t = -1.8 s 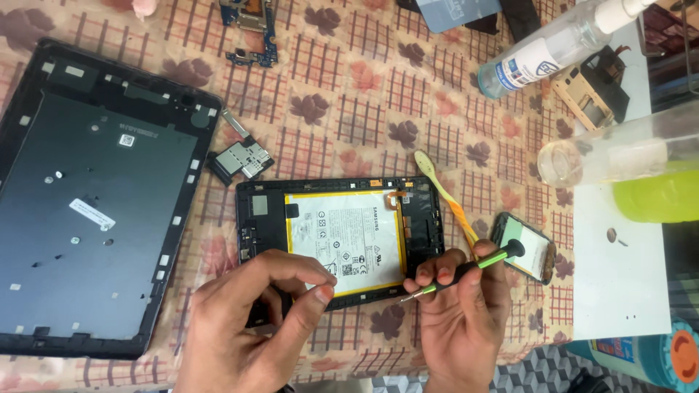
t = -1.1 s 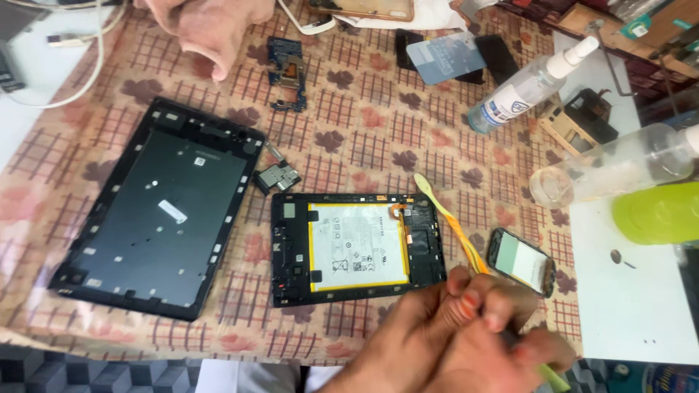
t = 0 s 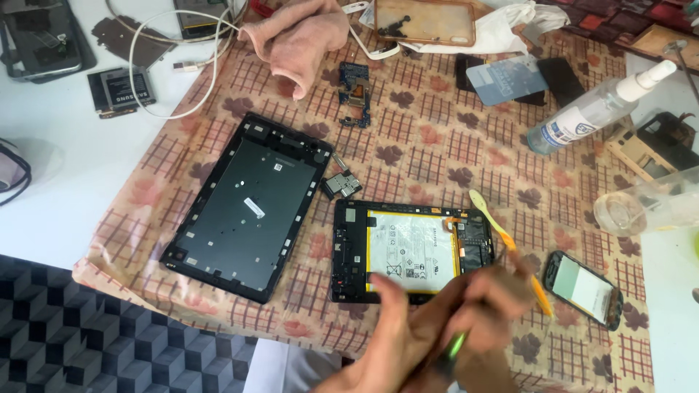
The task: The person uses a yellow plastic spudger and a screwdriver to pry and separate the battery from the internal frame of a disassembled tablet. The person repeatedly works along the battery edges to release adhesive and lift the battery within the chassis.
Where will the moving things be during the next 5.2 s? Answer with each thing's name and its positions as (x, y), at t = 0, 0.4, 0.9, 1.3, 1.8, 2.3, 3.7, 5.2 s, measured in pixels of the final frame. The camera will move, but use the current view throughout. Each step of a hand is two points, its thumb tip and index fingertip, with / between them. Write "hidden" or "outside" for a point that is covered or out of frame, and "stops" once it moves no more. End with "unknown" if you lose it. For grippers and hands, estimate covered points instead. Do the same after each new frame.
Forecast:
green and black screwdriver: (454, 347) (571, 267) (516, 278) (523, 284) (512, 274) (534, 290) (526, 295) (594, 300)
left hand: (366, 251)/(461, 300) (465, 275)/(484, 266) (378, 270)/(380, 257) (373, 273)/(374, 266) (373, 279)/(371, 277) (374, 274)/(371, 276) (371, 278)/(370, 278) (362, 276)/(363, 274)
right hand: (433, 309)/(459, 308) (575, 300)/(576, 265) (486, 277)/(577, 254) (533, 271)/(550, 242) (503, 270)/(541, 233) (538, 278)/(530, 276) (517, 280)/(506, 265) (555, 276)/(624, 262)

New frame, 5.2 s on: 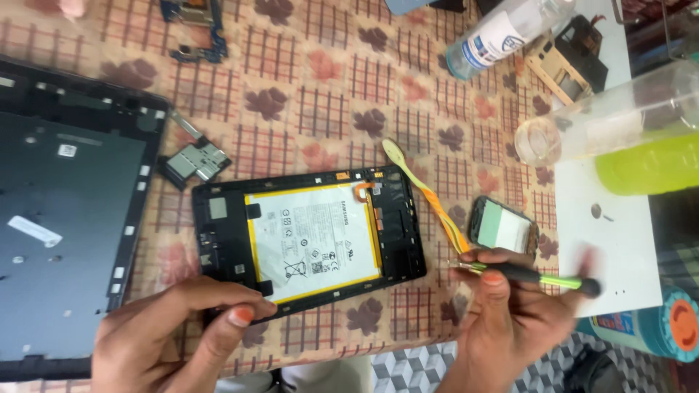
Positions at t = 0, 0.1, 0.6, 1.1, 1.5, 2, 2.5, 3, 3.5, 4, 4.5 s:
green and black screwdriver: (524, 274) (522, 248) (455, 175) stops
yellow and orange toothbrush: (430, 198) (430, 198) (430, 198) (461, 249) (469, 284) (474, 271) (464, 269) (476, 271) (434, 280) (423, 290) (487, 316)
left hand: (236, 309)/(240, 298) (240, 306)/(243, 296) (241, 310)/(246, 296) (268, 352)/(231, 249) (241, 311)/(232, 255) (246, 312)/(232, 259) (250, 313)/(238, 261) (249, 318)/(240, 266) (245, 325)/(244, 278) (214, 323)/(231, 273) (233, 322)/(235, 274)
right hand: (492, 267)/(565, 234) (480, 251)/(594, 216) (452, 220)/(471, 195) (483, 279)/(472, 245) (493, 318)/(471, 294) (503, 297)/(479, 285) (504, 290)/(479, 270) (491, 285)/(479, 269) (452, 301)/(438, 283) (470, 324)/(428, 298) (499, 338)/(495, 318)

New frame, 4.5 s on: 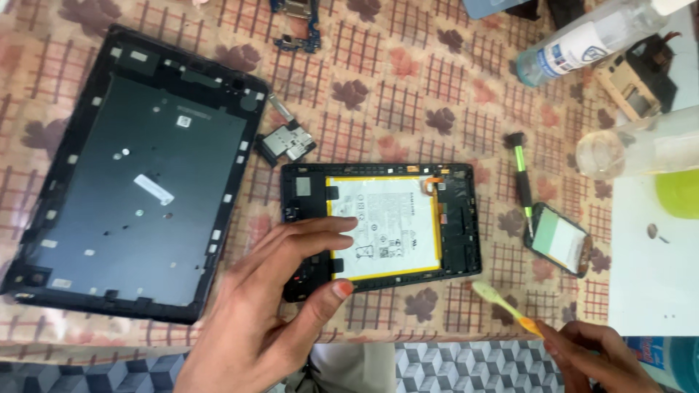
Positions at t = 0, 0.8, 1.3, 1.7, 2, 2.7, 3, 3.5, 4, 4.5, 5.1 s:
yellow and orange toothbrush: (528, 323) (495, 293) (459, 299) (463, 298) (467, 307) (467, 295) (466, 286) (474, 294) (456, 291) (485, 279) (500, 279)
left hand: (345, 287)/(341, 247) (349, 295)/(347, 251) (349, 292)/(348, 251) (349, 294)/(345, 257) (345, 300)/(343, 262) (306, 266)/(295, 196) (337, 283)/(322, 221) (334, 280)/(331, 235) (339, 279)/(338, 228) (346, 286)/(340, 235) (349, 284)/(345, 233)
right hand: (543, 344)/(539, 325) (530, 328)/(514, 297) (473, 344)/(470, 301) (472, 336)/(468, 300) (478, 334)/(472, 301) (476, 318)/(469, 286) (472, 317)/(465, 283) (476, 323)/(470, 287) (470, 327)/(465, 296) (481, 296)/(488, 258) (516, 295)/(495, 252)

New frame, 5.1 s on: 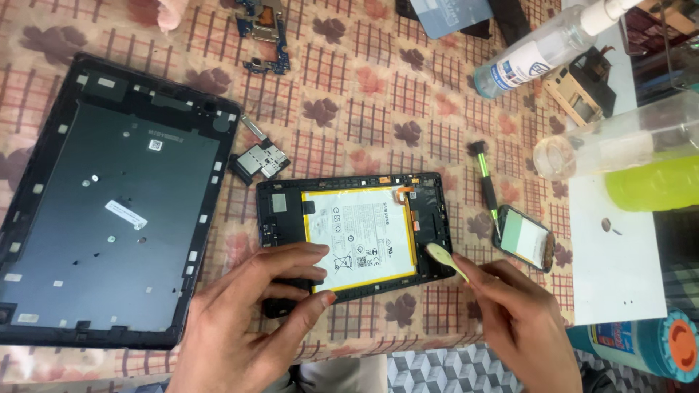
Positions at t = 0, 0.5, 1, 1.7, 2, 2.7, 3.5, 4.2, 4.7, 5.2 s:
yellow and orange toothbrush: (472, 284) (559, 280) (535, 304) (478, 286) (469, 279) (472, 271) (485, 263) (469, 264) (468, 268) (466, 270)
left hand: (324, 300)/(318, 250) (324, 297)/(318, 255) (293, 289)/(286, 259) (325, 288)/(314, 263) (324, 297)/(319, 264) (320, 299)/(319, 265) stops
right hand: (488, 299)/(465, 258) (545, 278)/(542, 248) (530, 323)/(516, 291) (484, 304)/(467, 277) (480, 294)/(459, 273) (475, 281)/(454, 274) (474, 281)/(453, 270) (469, 277)/(444, 262) (468, 282)/(443, 266) (462, 278)/(445, 262)

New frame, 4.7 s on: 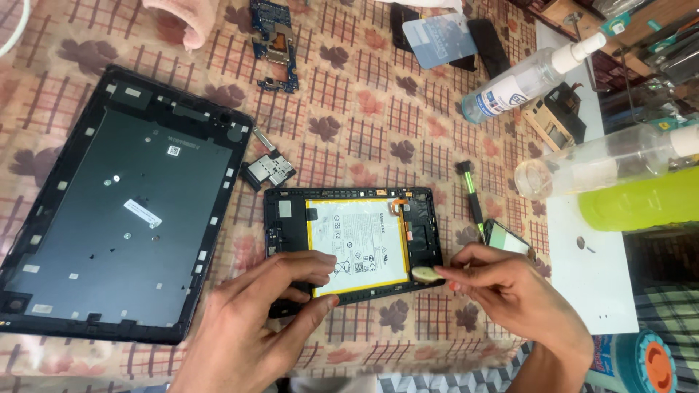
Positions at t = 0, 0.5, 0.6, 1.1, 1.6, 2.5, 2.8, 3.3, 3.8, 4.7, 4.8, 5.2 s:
yellow and orange toothbrush: (459, 276) (456, 278) (454, 273) (456, 279) (446, 302) (449, 296) (452, 293) (450, 295) (449, 295) (468, 308) (462, 306) (453, 298)
right hand: (459, 289)/(436, 274) (453, 286)/(437, 270) (456, 288)/(441, 269) (454, 292)/(442, 266) (450, 329)/(444, 285) (456, 320)/(445, 276) (461, 315)/(451, 274) (458, 316)/(449, 274) (453, 317)/(445, 279) (485, 332)/(447, 293) (479, 330)/(444, 299) (465, 340)/(440, 289)

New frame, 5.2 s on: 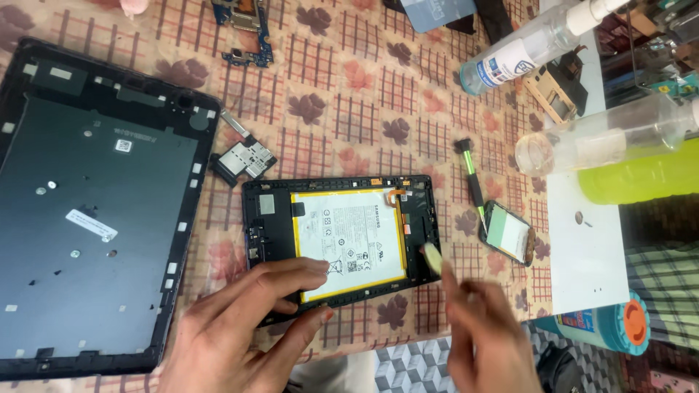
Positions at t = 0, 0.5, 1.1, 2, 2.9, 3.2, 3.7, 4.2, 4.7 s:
yellow and orange toothbrush: (452, 288) (445, 306) (450, 308) (456, 315) (463, 316) (470, 316) (491, 298) (462, 320) (469, 316)
right hand: (463, 331)/(439, 279) (467, 340)/(442, 280) (454, 319)/(441, 272) (422, 305)/(437, 273) (436, 302)/(449, 292) (449, 304)/(454, 271) (464, 286)/(475, 263) (463, 323)/(453, 298) (463, 321)/(450, 291)

